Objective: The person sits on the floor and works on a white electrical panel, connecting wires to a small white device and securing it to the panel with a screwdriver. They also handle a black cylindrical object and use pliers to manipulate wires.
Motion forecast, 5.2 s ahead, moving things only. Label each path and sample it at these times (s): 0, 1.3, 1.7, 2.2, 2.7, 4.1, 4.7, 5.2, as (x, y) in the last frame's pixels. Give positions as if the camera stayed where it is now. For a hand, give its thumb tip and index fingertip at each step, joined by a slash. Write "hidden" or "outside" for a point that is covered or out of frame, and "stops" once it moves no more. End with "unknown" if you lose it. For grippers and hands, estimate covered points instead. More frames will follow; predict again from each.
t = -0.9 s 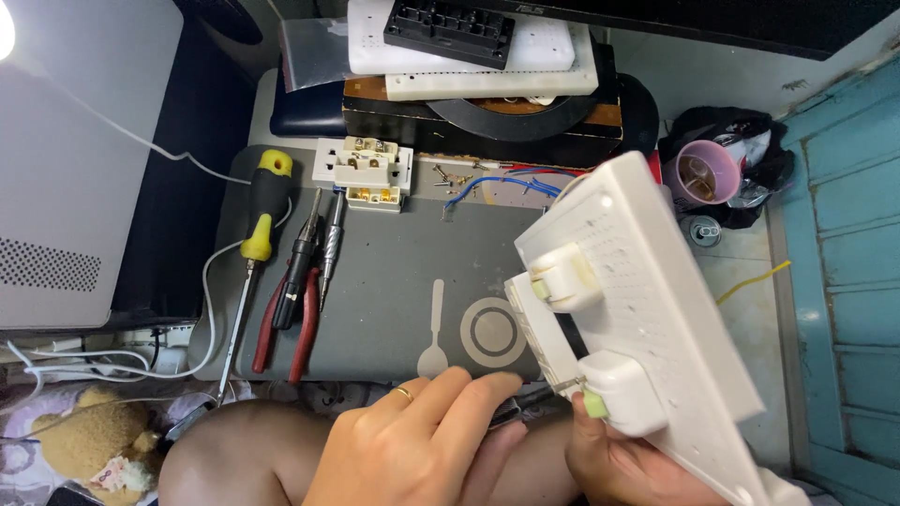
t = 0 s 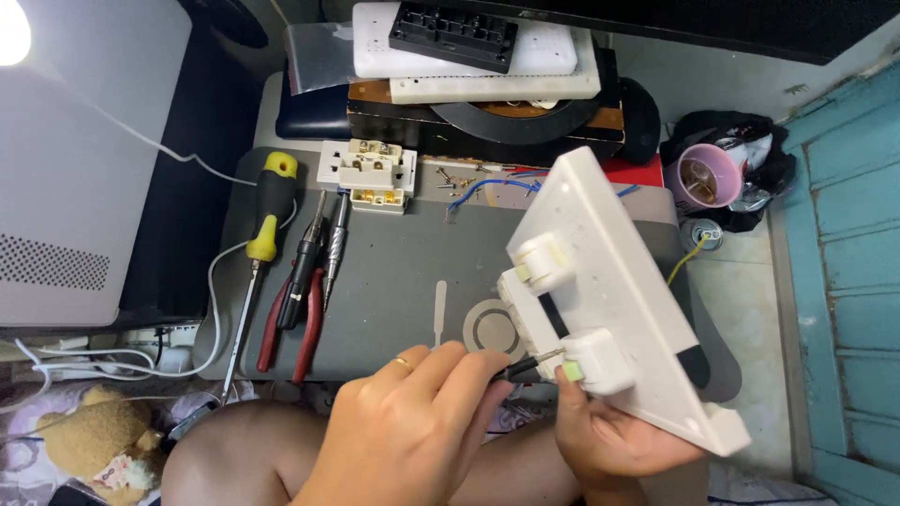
white perforated electrical panel: (613, 302) (620, 291) (628, 289) (621, 293) (631, 273) (490, 331) stops
small black screwdriver: (517, 368) (522, 353) (535, 348) (530, 348) (520, 343) (467, 266) (472, 262) (475, 263)
white switch with green rocker: (596, 361) (601, 349) (606, 346) (600, 347) (645, 331) (535, 313) (548, 323) (551, 332)
left hand: (499, 376)/(489, 373) (498, 366)/(501, 357) (507, 361)/(514, 353) (504, 365)/(517, 352) (505, 364)/(517, 332) (459, 282)/(449, 280) (465, 281)/(448, 281) (467, 283)/(450, 281)
right hand: (575, 383)/(726, 407) (579, 368)/(721, 380) (581, 367)/(723, 376) (582, 366)/(718, 375) (614, 354)/(749, 313) (526, 339)/(531, 299) (540, 359)/(565, 322) (538, 369)/(563, 336)

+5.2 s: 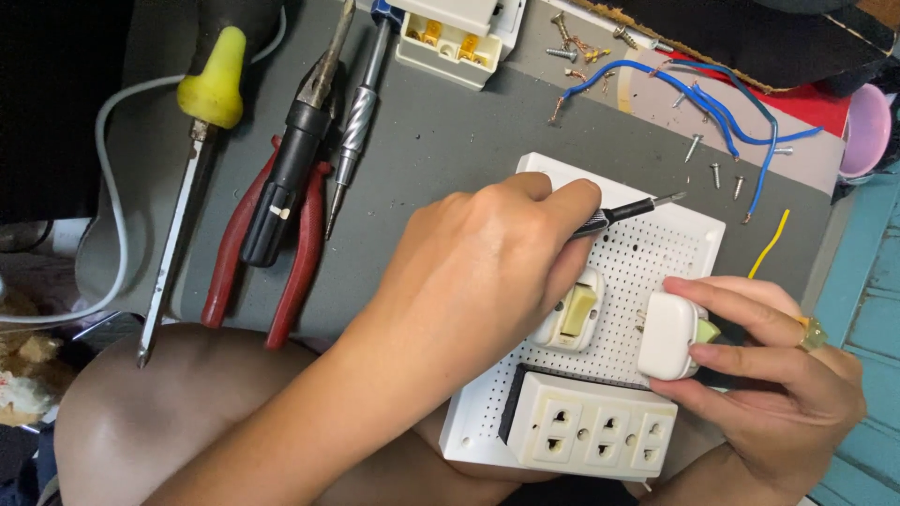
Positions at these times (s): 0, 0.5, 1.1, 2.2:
white perforated electrical panel: (588, 320) (591, 318) (589, 314) (630, 324)
left hand: (583, 245)/(555, 236) (581, 244)/(556, 238) (583, 241)/(557, 237) (602, 232)/(574, 235)
right hand: (638, 381)/(698, 352) (636, 387)/(698, 354) (638, 394)/(691, 357) (654, 365)/(684, 345)

